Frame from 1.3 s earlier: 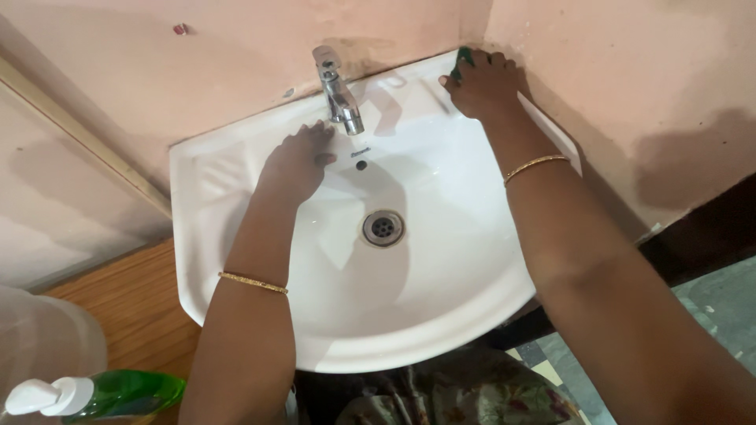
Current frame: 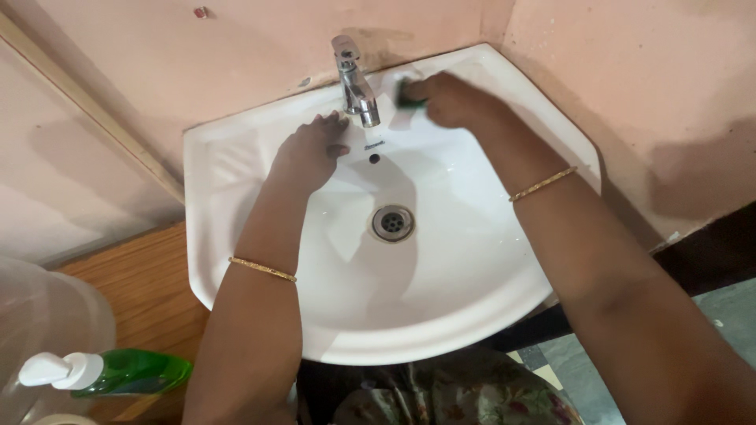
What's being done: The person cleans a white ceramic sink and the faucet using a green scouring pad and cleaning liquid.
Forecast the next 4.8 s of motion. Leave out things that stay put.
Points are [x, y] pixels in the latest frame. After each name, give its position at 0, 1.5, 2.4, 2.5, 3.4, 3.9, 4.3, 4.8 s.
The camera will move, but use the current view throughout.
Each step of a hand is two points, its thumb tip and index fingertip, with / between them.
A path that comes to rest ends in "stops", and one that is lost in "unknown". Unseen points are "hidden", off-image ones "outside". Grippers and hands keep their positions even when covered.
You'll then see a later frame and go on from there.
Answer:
green scouring pad: [410, 94] [477, 58] [391, 102] [426, 87] [383, 104] [408, 83] [470, 62] [514, 114]
right hand: [439, 107]/[406, 95] [467, 75]/[470, 64] [407, 112]/[394, 102] [433, 98]/[425, 88] [392, 118]/[394, 113] [424, 100]/[413, 93] [467, 79]/[473, 77] [520, 130]/[521, 118]

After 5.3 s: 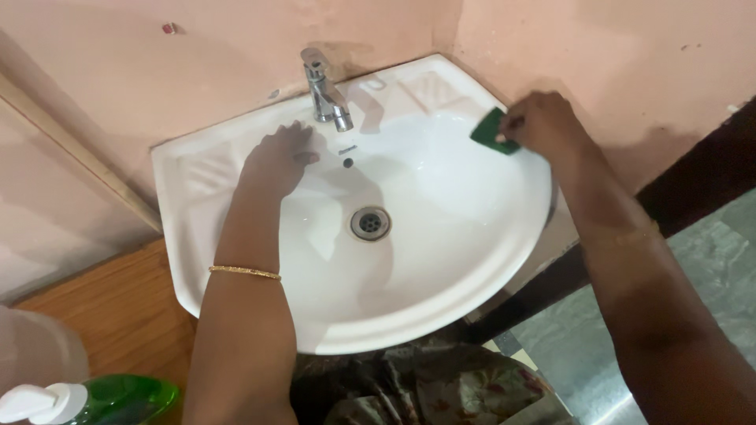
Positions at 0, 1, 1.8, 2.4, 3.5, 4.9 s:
green scouring pad: [495, 132] [499, 115] [485, 261] [348, 353] [186, 218] [228, 153]
left hand: [316, 155]/[308, 126] [318, 156]/[313, 126] [289, 220]/[267, 180] [164, 274]/[140, 238] [51, 342]/[62, 271] [223, 258]/[208, 243]
right hand: [502, 138]/[504, 126] [520, 124]/[497, 111] [519, 266]/[481, 254] [372, 376]/[336, 339] [205, 227]/[194, 213] [258, 159]/[221, 141]

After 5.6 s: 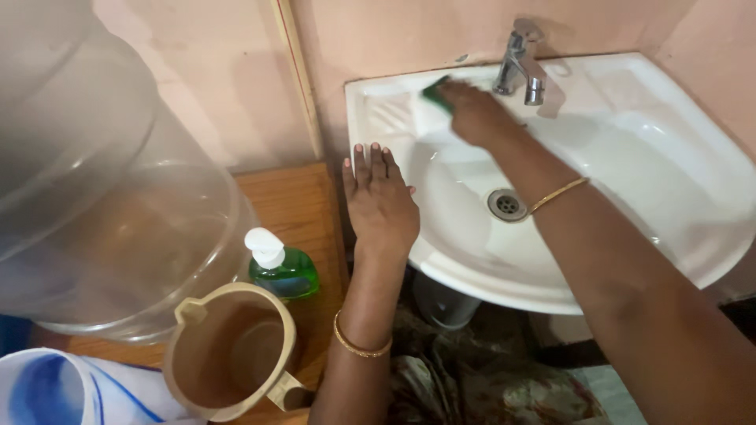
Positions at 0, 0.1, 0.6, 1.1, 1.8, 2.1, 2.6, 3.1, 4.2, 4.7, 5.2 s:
green scouring pad: [439, 93] [468, 90] [453, 91] [426, 101] [469, 92] [377, 124] [374, 125] [395, 116] [370, 98] stops
right hand: [462, 112]/[440, 88] [478, 109]/[463, 84] [473, 115]/[449, 89] [454, 124]/[424, 98] [479, 111]/[473, 93] [419, 145]/[383, 122] [414, 143]/[381, 121] [420, 132]/[394, 117] [389, 118]/[373, 99] [395, 113]/[372, 106] [389, 110]/[366, 99]

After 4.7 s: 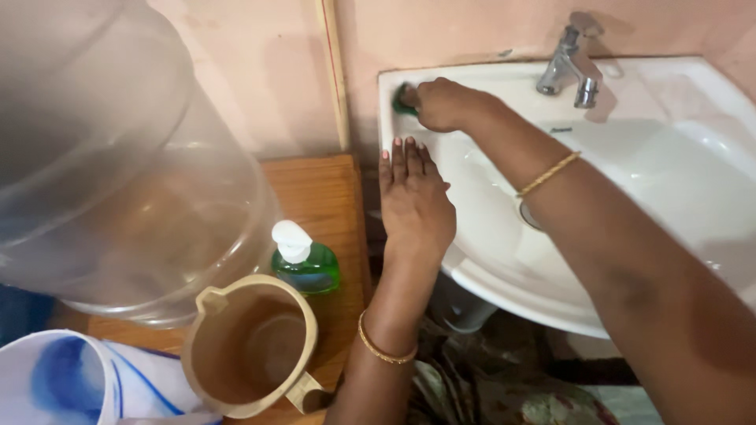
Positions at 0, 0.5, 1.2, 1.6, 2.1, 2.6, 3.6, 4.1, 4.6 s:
green scouring pad: [405, 100] [402, 97] [402, 96] [401, 98] [405, 102] [400, 102] [504, 93] [491, 95] [488, 104]
right hand: [426, 110]/[402, 101] [420, 107]/[397, 94] [425, 110]/[396, 94] [429, 114]/[399, 97] [424, 111]/[399, 98] [430, 121]/[392, 90] [525, 118]/[506, 85] [475, 124]/[492, 88] [462, 141]/[489, 98]

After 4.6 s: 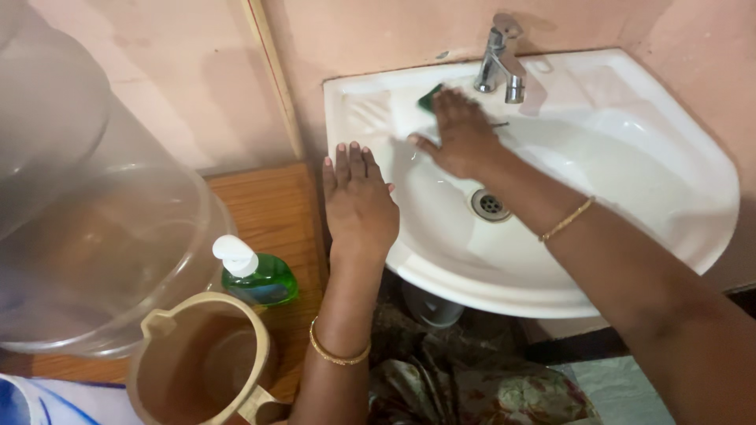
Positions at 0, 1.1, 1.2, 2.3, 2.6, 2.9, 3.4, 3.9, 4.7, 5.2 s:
green scouring pad: [432, 100] [416, 93] [441, 86] [378, 190] [382, 227] [380, 226] [392, 240] [392, 217] [412, 211] [407, 200]
left hand: [386, 184]/[361, 148] [387, 185]/[362, 148] [386, 184]/[361, 148] [331, 129]/[315, 119] [302, 135]/[322, 129] [297, 133]/[300, 126] [307, 130]/[309, 122] [381, 145]/[374, 165] [407, 170]/[378, 160] [386, 203]/[382, 202]
right hand: [411, 138]/[435, 95] [405, 122]/[425, 83] [413, 120]/[441, 81] [379, 180]/[363, 171] [380, 220]/[366, 213] [375, 219]/[362, 217] [388, 245]/[385, 238] [389, 212]/[388, 206] [429, 209]/[403, 210] [431, 210]/[406, 195]

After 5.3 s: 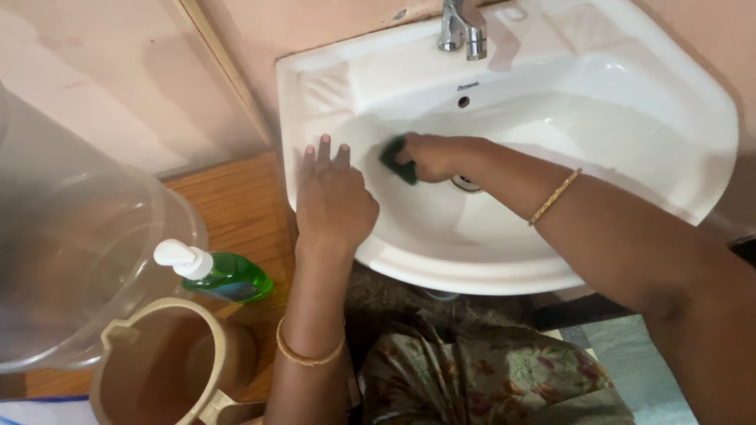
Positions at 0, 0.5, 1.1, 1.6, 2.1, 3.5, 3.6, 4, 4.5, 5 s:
green scouring pad: [398, 159] [382, 153] [398, 144] [410, 119] [405, 138] [403, 40] [389, 58] [392, 68] [500, 34] [494, 27]
left hand: [357, 189]/[350, 188] [371, 190]/[359, 176] [380, 186]/[364, 177] [382, 186]/[365, 181] [384, 184]/[366, 176] [385, 187]/[367, 179] [386, 188]/[367, 178] [385, 188]/[367, 179] [399, 168]/[383, 128] [406, 163]/[392, 122]
right hand: [415, 180]/[394, 164] [413, 182]/[385, 162] [411, 165]/[400, 155] [435, 143]/[422, 134] [429, 145]/[412, 139] [376, 84]/[407, 38] [369, 95]/[399, 50] [379, 102]/[396, 63] [471, 66]/[500, 30] [464, 77]/[488, 29]

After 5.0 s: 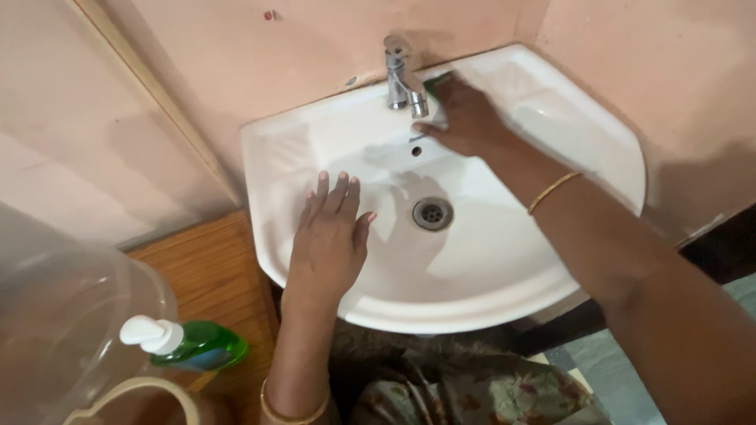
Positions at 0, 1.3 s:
green scouring pad: [438, 86] [499, 63]
right hand: [418, 130]/[434, 88] [469, 94]/[486, 60]

